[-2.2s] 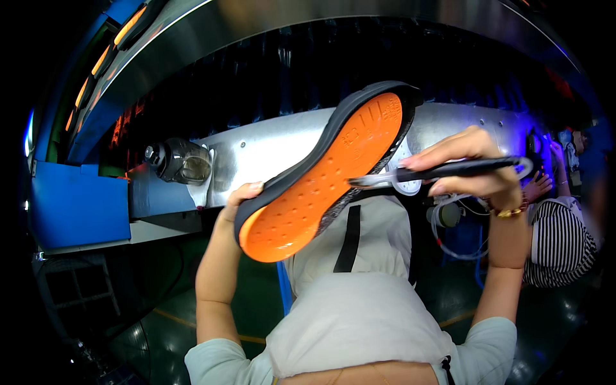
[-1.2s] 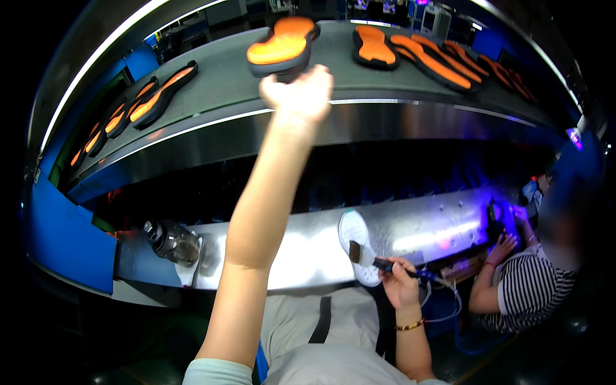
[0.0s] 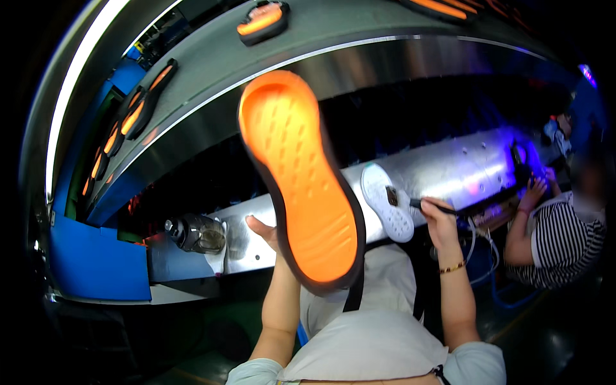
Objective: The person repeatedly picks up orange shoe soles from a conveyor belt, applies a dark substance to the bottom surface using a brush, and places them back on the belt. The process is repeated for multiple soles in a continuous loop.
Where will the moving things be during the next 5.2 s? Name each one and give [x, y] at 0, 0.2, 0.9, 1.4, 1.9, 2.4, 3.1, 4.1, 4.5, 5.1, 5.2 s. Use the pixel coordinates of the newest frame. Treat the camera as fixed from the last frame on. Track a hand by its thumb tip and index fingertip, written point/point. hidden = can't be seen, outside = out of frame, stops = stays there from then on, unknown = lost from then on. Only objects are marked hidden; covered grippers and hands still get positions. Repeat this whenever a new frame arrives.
black-handled glue brush: [420, 203] [409, 195] [339, 209] [357, 196] [368, 252] [377, 243] [371, 234] [366, 257] [390, 248] [407, 242] [399, 232]
orange and black shoe sole: [301, 181] [313, 215] [329, 220] [336, 231] [303, 219] [281, 205] [302, 172] [304, 176] [352, 225] [342, 244] [343, 239]
left hand: [250, 224]/[298, 185] [291, 215]/[305, 200] [288, 212]/[320, 193] [283, 217]/[316, 190] [250, 219]/[277, 185] [224, 224]/[251, 178] [242, 241]/[294, 192] [260, 221]/[284, 197] [310, 219]/[337, 220] [292, 239]/[314, 243] [284, 241]/[307, 241]
right hand: [424, 206]/[424, 198] [412, 197]/[409, 189] [335, 214]/[332, 206] [346, 212]/[340, 202] [359, 255]/[351, 246] [375, 255]/[366, 245] [379, 240]/[373, 230] [368, 273]/[355, 264] [381, 267]/[367, 260] [396, 257]/[386, 251] [394, 252]/[385, 246]

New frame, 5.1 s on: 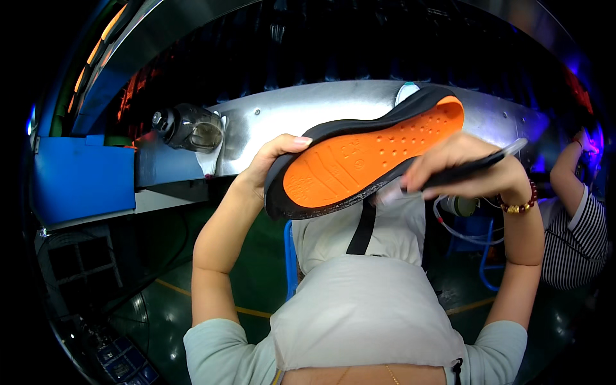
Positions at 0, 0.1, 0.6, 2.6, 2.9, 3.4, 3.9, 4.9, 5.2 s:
black-handled glue brush: [443, 176] [436, 161] [395, 130] [419, 180] [416, 200] [428, 214] [435, 196] [469, 192] [407, 174]
orange and black shoe sole: [366, 156] [367, 150] [352, 138] [303, 95] [359, 84] [387, 170] [375, 179] [340, 175] [371, 148]
left hand: [301, 138]/[327, 149] [290, 138]/[318, 144] [295, 109]/[354, 104] [224, 114]/[285, 65] [281, 134]/[326, 111] [354, 143]/[369, 165] [338, 156]/[352, 173] [262, 164]/[287, 174] [305, 151]/[339, 147]
right hand: [426, 190]/[417, 180] [425, 184]/[416, 172] [390, 136]/[384, 126] [420, 185]/[415, 168] [403, 216]/[396, 200] [421, 227]/[408, 223] [435, 212]/[422, 208] [461, 201]/[450, 192] [415, 179]/[403, 163]

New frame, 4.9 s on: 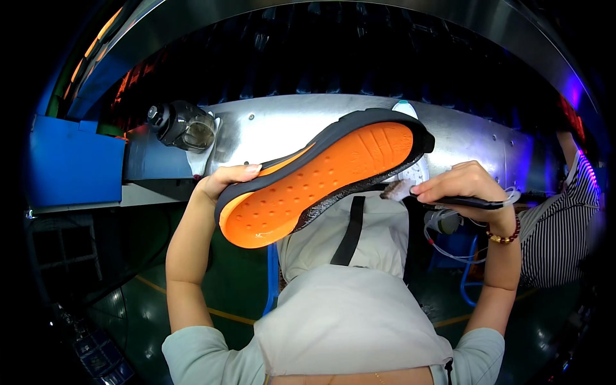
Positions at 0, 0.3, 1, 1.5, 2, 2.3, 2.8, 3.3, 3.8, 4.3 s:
black-handled glue brush: [443, 198] [384, 179] [471, 168] [454, 181] [454, 182] [457, 175] [445, 156] [390, 109] [415, 122] [406, 198]
orange and black shoe sole: [322, 180] [353, 156] [360, 75] outside outside outside outside hidden hidden hidden
orange and black shoe sole: hidden hidden hidden hidden hidden outside [342, 133] [368, 150] [361, 156] [343, 143]
left hand: [251, 165]/[273, 176] [291, 155]/[323, 154] [264, 91]/[310, 80] unknown
right hand: [435, 206]/[425, 197] [391, 185]/[381, 169] [484, 184]/[481, 173] [463, 185]/[462, 176] [455, 186]/[459, 178] [458, 177]/[460, 169] [449, 162]/[449, 147] [379, 112]/[376, 99] [398, 138]/[395, 125] [391, 203]/[387, 192]

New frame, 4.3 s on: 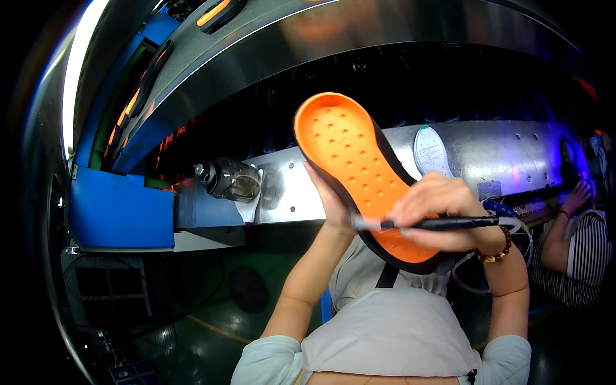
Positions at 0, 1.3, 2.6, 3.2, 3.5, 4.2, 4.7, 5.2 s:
black-handled glue brush: [424, 224] [449, 236] [418, 233] [418, 222] [416, 232] [443, 244] [445, 247] [412, 136]
orange and black shoe sole: [371, 183] [325, 145] [351, 124] [366, 124] [399, 170] [390, 212] [338, 187] [386, 190]
left hand: [305, 164]/[345, 137] [243, 135]/[284, 94] [294, 170]/[324, 145] [289, 156]/[318, 138] [338, 162]/[374, 160] [343, 190]/[365, 195] [310, 176]/[339, 159] [337, 166]/[392, 152]
right hand: [411, 231]/[406, 223] [447, 246]/[442, 235] [415, 246]/[412, 233] [412, 246]/[410, 237] [414, 253]/[406, 250] [445, 246]/[435, 246] [440, 252]/[436, 242] [400, 143]/[396, 133]

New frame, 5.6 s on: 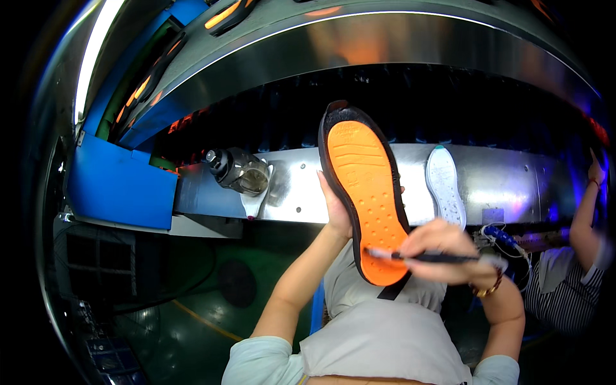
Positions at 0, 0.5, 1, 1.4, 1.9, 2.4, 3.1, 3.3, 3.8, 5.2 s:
black-handled glue brush: [424, 257] [436, 192] [429, 259] [441, 221] [443, 253] [430, 260] [463, 259] [467, 256] [468, 248] [484, 166]
orange and black shoe sole: [366, 195] [384, 196] [351, 173] [341, 170] [337, 166] [398, 149] [414, 232] [409, 238] [394, 227] [379, 192]
left hand: [320, 171]/[383, 160] [325, 172]/[381, 150] [290, 163]/[356, 120] [273, 165]/[340, 112] [268, 158]/[343, 105] [326, 187]/[373, 175] [400, 211]/[409, 223] [389, 219]/[399, 229] [345, 215]/[362, 224] [348, 194]/[386, 195]
right hand: [413, 253]/[407, 247] [424, 213]/[418, 201] [424, 259]/[421, 249] [437, 244]/[435, 231] [444, 260]/[441, 248] [432, 276]/[426, 263] [453, 272]/[443, 268] [459, 268]/[450, 265] [468, 260]/[462, 255] [490, 177]/[485, 166]

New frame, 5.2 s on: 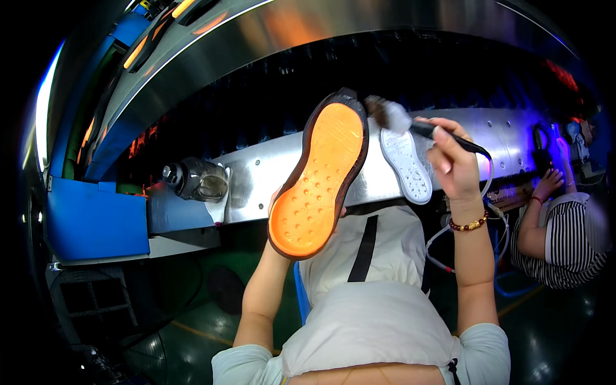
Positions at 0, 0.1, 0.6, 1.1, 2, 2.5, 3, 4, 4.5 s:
black-handled glue brush: [426, 128] [435, 127] [454, 168] [447, 170] [443, 169] [454, 163] [420, 150] [393, 205] [398, 184]
orange and black shoe sole: [321, 175] [316, 175] [306, 179] outside outside outside outside outside hidden
orange and black shoe sole: hidden hidden outside outside outside [394, 15] [341, 178] [344, 187] [318, 162]
left hand: [289, 184]/[328, 177] [288, 183]/[323, 176] [246, 216]/[273, 200] outside outside [321, 113]/[351, 71] [294, 156]/[347, 140] [290, 161]/[341, 134] [247, 157]/[304, 109]
right hand: [436, 138]/[427, 128] [446, 131]/[439, 121] [458, 169]/[456, 162] [454, 170]/[453, 163] [442, 170]/[443, 162] [454, 166]/[456, 157] [422, 154]/[419, 141] [376, 206]/[367, 191] [386, 203]/[379, 187]

